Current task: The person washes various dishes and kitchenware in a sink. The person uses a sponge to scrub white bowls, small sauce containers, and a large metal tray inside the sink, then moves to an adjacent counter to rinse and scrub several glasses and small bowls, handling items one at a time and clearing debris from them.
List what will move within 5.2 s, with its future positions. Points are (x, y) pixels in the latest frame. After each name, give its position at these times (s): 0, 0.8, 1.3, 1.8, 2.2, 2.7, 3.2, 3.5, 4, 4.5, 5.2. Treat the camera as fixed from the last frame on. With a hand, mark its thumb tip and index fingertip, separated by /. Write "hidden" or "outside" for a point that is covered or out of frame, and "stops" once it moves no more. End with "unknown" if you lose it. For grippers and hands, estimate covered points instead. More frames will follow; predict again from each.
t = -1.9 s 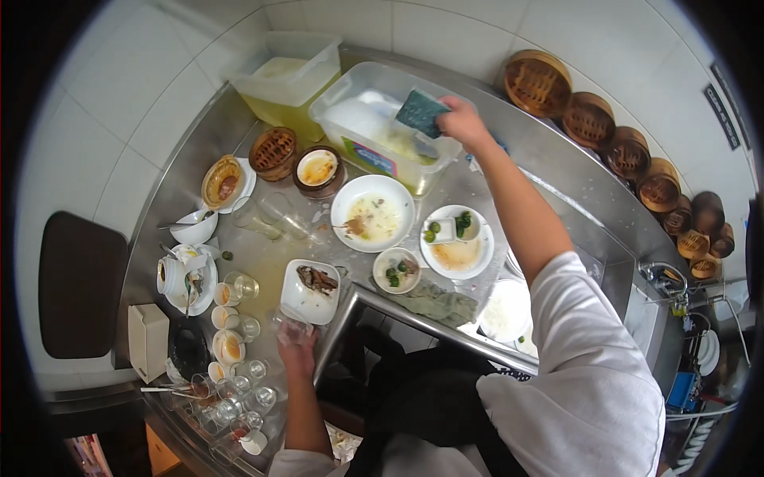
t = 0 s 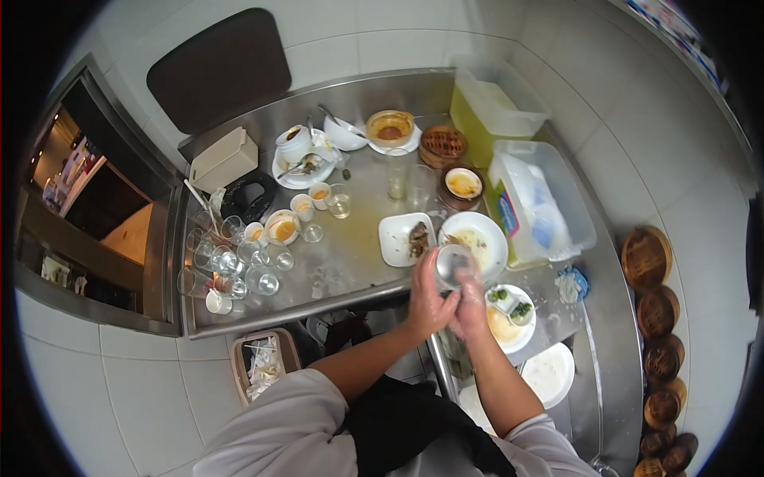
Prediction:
green scouring sponge: (463, 274) (546, 215) (545, 207) (492, 323) (479, 277) (354, 215) (396, 203) (435, 215) (512, 241) (515, 341) (351, 234)
clear drinking glass: (452, 265) (348, 268) stops
clear drinking glass: (339, 202) (343, 196) (381, 205) (492, 311) (455, 292) (345, 201) (349, 240) stops
clear drinking glass: (312, 231) (312, 231) (312, 231) (312, 231) (312, 231) (312, 231) (314, 221) (348, 206) (458, 250) (504, 329) (345, 233)
left hand: (454, 281)/(434, 247) (362, 202)/(342, 193) (385, 210)/(384, 207) (476, 318)/(503, 292) (467, 290)/(478, 281) (347, 224)/(323, 192) (331, 227)/(309, 218) (344, 197)/(339, 196) (456, 265)/(459, 229) (500, 335)/(531, 318) (344, 250)/(310, 220)
right hand: (456, 272)/(457, 248) (541, 225)/(545, 210) (544, 220)/(554, 204) (488, 328)/(488, 309) (465, 281)/(462, 275) (345, 201)/(343, 194) (400, 211)/(402, 192) (546, 241)/(547, 240) (520, 254)/(519, 232) (522, 331)/(512, 313) (344, 231)/(336, 216)

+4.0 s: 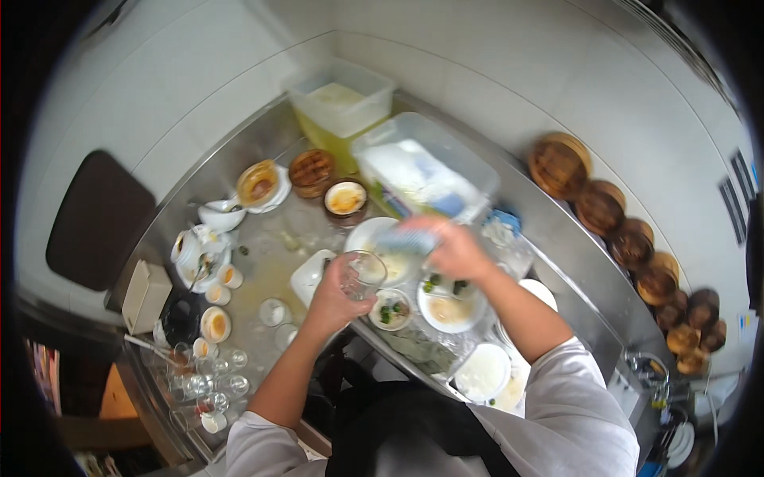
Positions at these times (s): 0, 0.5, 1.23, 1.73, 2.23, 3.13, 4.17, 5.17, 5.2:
green scouring sponge: (406, 241) (467, 320) (266, 313) (241, 274) hidden hidden (254, 347) (281, 272) (274, 291)
clear drinking glass: (363, 274) (452, 313) (263, 314) (250, 317) (250, 317) (250, 317) (250, 317) hidden hidden
clear drinking glass: (238, 385) (238, 385) (238, 385) (240, 389) (235, 399) (445, 324) (283, 348) stops
clear drinking glass: (235, 359) (235, 359) (235, 359) (235, 359) (235, 359) (235, 359) (229, 357) (251, 312) (257, 309)
left hand: (367, 291)/(353, 255) (451, 321)/(471, 291) (268, 331)/(225, 325) (247, 385)/(224, 390) (213, 399)/(228, 387) (444, 337)/(462, 299) (254, 353)/(233, 352) (270, 325)/(237, 298) (275, 319)/(241, 291)
right hand: (421, 247)/(408, 228) (467, 311)/(451, 297) (259, 314)/(247, 303) (243, 281)/(233, 264) (424, 224)/(429, 221) (453, 324)/(436, 305) (265, 341)/(259, 331) (299, 248)/(284, 238) (287, 273)/(272, 270)

